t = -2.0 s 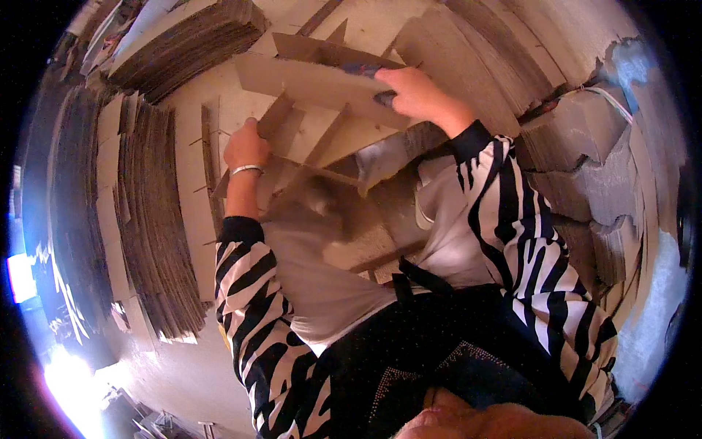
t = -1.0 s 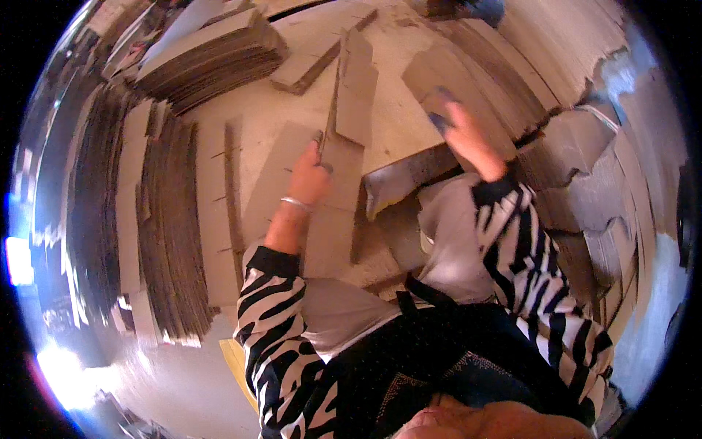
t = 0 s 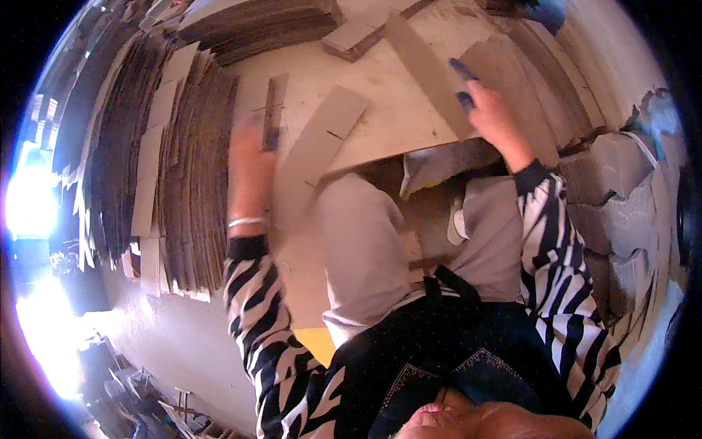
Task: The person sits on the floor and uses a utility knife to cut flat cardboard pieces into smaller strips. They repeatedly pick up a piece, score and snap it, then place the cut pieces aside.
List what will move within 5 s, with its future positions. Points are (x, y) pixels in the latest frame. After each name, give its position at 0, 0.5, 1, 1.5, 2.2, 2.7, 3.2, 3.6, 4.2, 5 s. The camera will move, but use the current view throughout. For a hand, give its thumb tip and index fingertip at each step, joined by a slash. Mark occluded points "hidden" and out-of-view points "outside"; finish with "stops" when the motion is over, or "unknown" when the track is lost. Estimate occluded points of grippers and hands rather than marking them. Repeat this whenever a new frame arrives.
short slotted cardboard strip: (430, 75) (448, 80) (491, 75) (445, 77) (400, 75) (410, 76) (445, 75) stops
long slotted cardboard strip: (313, 154) (344, 173) (369, 160) (381, 146) (397, 149) (385, 150) (399, 138) (391, 137) (391, 137) (382, 142)
long slotted cardboard strip: hidden hidden hidden hidden (270, 152) (321, 138) (348, 123) (351, 125) (358, 121) (314, 133)
short slotted cardboard strip: hidden hidden hidden hidden hidden hidden hidden (506, 106) (423, 85) (372, 108)
left hand: (271, 142)/(261, 121) (354, 177)/(349, 161) (361, 131)/(367, 130) (374, 123)/(379, 123) (297, 117)/(273, 108) (319, 124)/(318, 119) (344, 114)/(339, 100) (286, 205)/(280, 190) (330, 147)/(327, 143) (352, 164)/(350, 155)
right hand: (470, 102)/(467, 90) (455, 124)/(451, 116) (432, 123)/(428, 119) (433, 125)/(423, 117) (442, 131)/(430, 116) (419, 129)/(409, 121) (435, 106)/(426, 95) (506, 113)/(511, 95) (474, 129)/(483, 119) (416, 108)/(403, 93)

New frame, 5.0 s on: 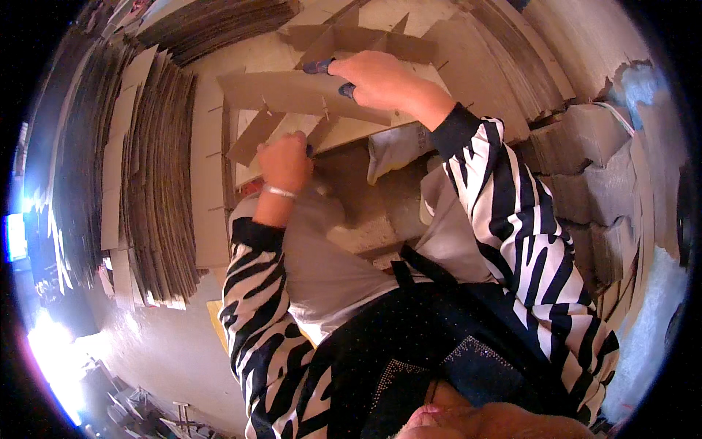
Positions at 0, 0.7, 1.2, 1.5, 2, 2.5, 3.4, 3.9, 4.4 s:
long slotted cardboard strip: (324, 126) (356, 103) stops
long slotted cardboard strip: (258, 130) (293, 96) (288, 97) (298, 90) (289, 94) stops
short slotted cardboard strip: (307, 93) (304, 125) (313, 123) (330, 135) stops
short slotted cardboard strip: hidden hidden hidden (475, 77) (354, 27) (386, 35) stops
short slotted cardboard strip: hidden hidden hidden hidden (471, 62) (397, 30) (352, 56) (345, 58) (342, 63)
left hand: (299, 155)/(297, 146) (277, 146)/(272, 137) (262, 131)/(256, 122) (273, 113)/(259, 99) (273, 114)/(269, 100) (271, 121)/(269, 102) (272, 119)/(272, 101) (276, 116)/(273, 98) (277, 113)/(272, 99)
right hand: (354, 87)/(339, 75) (371, 152)/(358, 144) (363, 144)/(355, 135) (491, 118)/(503, 92) (410, 56)/(418, 56) (426, 37)/(431, 38) (406, 71)/(402, 63) (398, 79)/(384, 69) (398, 92)/(387, 84)

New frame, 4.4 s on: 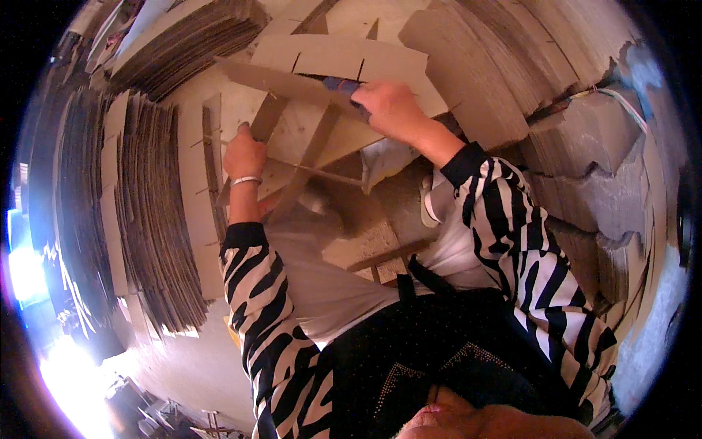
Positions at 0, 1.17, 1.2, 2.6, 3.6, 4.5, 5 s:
short slotted cardboard strip: (335, 57) (335, 57) (335, 57) (301, 60) (277, 103) (271, 108) (299, 103)
short slotted cardboard strip: (302, 88) (304, 102) (303, 102) hidden hidden hidden hidden
long slotted cardboard strip: hidden hidden hidden hidden (203, 196) (290, 165) (314, 169)
long slotted cardboard strip: hidden hidden hidden hidden hidden (213, 198) (218, 175)
left hand: (252, 143)/(246, 127) (254, 143)/(252, 138) (255, 142)/(252, 137) (134, 269)/(135, 239) (209, 179)/(191, 170) (277, 147)/(285, 143) (228, 166)/(218, 157)
right hand: (371, 106)/(357, 99) (368, 122)/(355, 116) (369, 121)/(355, 115) (368, 62)/(364, 49) (370, 119)/(358, 109) (350, 126)/(335, 121) (354, 123)/(342, 113)

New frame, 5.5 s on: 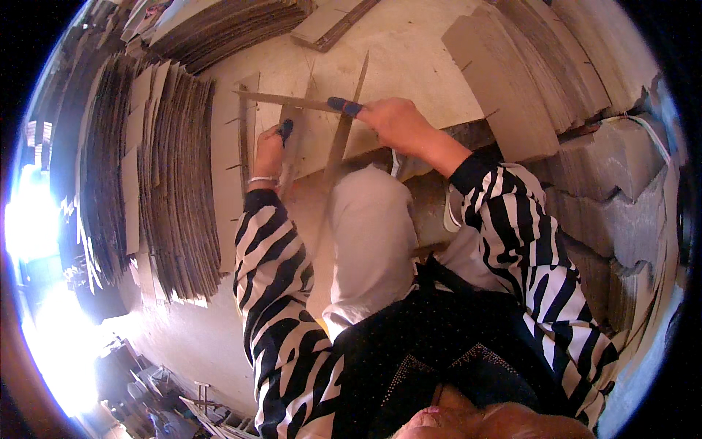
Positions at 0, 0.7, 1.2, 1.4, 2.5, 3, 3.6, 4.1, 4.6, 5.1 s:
short slotted cardboard strip: (313, 104) (364, 68) (353, 67) stops
long slotted cardboard strip: (337, 151) (352, 130) (349, 121) (349, 121) (349, 121) (331, 159) (331, 162) (352, 144) (354, 133) (354, 133)
long slotted cardboard strip: (291, 148) (321, 122) (322, 122) (309, 116) (289, 140) (294, 131) (294, 131) (294, 131) (303, 121) (305, 106)
short slotted cardboard strip: hidden (497, 90) (497, 77) (451, 61) (410, 80) stops
short slotted cardboard strip: hidden hidden hidden hidden (308, 124) (320, 129) (301, 145) (307, 152) (321, 152) (317, 132)
left hand: (274, 139)/(281, 130) (272, 164)/(263, 145) (291, 180)/(290, 167) (276, 168)/(273, 160) (277, 152)/(272, 150) (309, 192)/(308, 181) (306, 201)/(308, 193) (326, 184)/(321, 175) (272, 170)/(268, 163) (276, 151)/(275, 142)
right hand: (375, 128)/(360, 119) (411, 85)/(401, 70) (522, 115)/(529, 99) (490, 92)/(493, 77) (375, 108)/(364, 96) (363, 107)/(355, 98) (373, 145)/(360, 138) (386, 158)/(370, 154) (383, 158)/(368, 154) (385, 148)/(373, 140)

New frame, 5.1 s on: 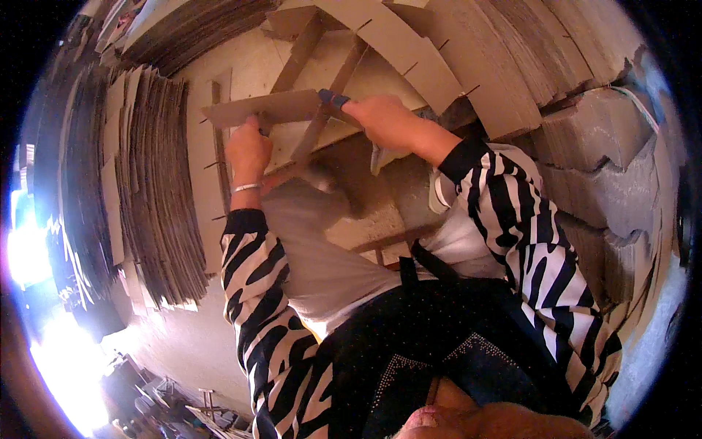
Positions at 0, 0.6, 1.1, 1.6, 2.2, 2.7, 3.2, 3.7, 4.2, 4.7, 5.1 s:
long slotted cardboard strip: (283, 86) (270, 98) (272, 85) (275, 81) (282, 97) (288, 92) (288, 91) hidden hidden hidden hidden
short slotted cardboard strip: (395, 44) (395, 44) (395, 44) (361, 26) (331, 63) (330, 72) (340, 79) hidden hidden hidden hidden
short slotted cardboard strip: (294, 106) (296, 113) (302, 104) (297, 135) (297, 135) (297, 135) (312, 129) hidden hidden hidden hidden
cardboard divider grid: hidden hidden hidden hidden hidden hidden hidden (343, 99) (63, 173) hidden hidden
short slotted cardboard strip: hidden hidden hidden hidden hidden hidden hidden hidden (502, 30) (348, 46) (328, 61)
long slotted cardboard strip: hidden hidden hidden hidden hidden hidden hidden hidden (202, 185) (202, 185) (230, 141)
left hand: (256, 134)/(254, 126) (246, 127)/(243, 120) (245, 119)/(234, 112) (257, 113)/(248, 93) (264, 116)/(260, 97) (273, 112)/(269, 96) (247, 119)/(237, 112) (330, 126)/(328, 98) (91, 215)/(76, 188) (193, 160)/(178, 148) (238, 140)/(232, 134)
right hand: (368, 123)/(355, 115) (360, 121)/(344, 119) (378, 93)/(362, 78) (425, 51)/(423, 39) (389, 78)/(377, 66) (385, 94)/(371, 84) (426, 50)/(422, 39) (436, 66)/(439, 46) (525, 83)/(532, 76) (414, 64)/(406, 49) (399, 91)/(388, 81)

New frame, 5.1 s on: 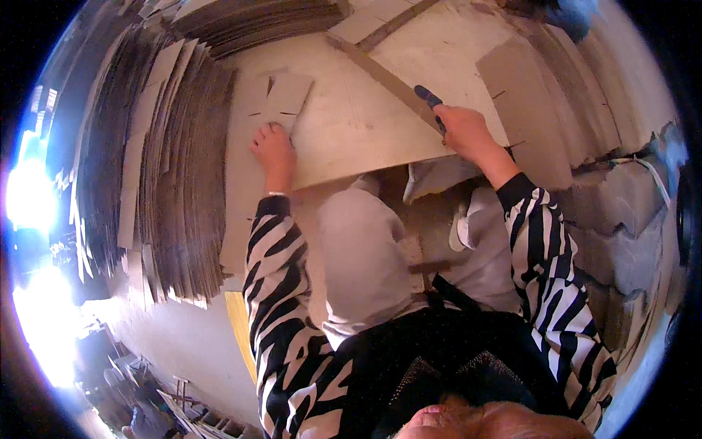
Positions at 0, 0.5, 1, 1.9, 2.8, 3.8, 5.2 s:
short slotted cardboard strip: (389, 82) (358, 88) (374, 95) (345, 101) (410, 81) stops
long slotted cardboard strip: (274, 137) (356, 144) (383, 148) (377, 161) (391, 149) (391, 149) (389, 164)
long slotted cardboard strip: hidden (251, 165) (251, 165) (287, 151) (348, 132) (336, 130) (306, 144)
short slotted cardboard strip: hidden hidden hidden hidden hidden (440, 45) (355, 131)
left hand: (278, 138)/(274, 130) (348, 130)/(356, 128) (376, 132)/(378, 133) (284, 129)/(286, 123) (272, 195)/(282, 179) (314, 157)/(313, 146) (348, 178)/(349, 167)
right hand: (448, 124)/(440, 113) (418, 128)/(406, 118) (423, 132)/(412, 121) (413, 134)/(400, 124) (502, 109)/(509, 93) (468, 67)/(473, 70) (411, 147)/(394, 133)

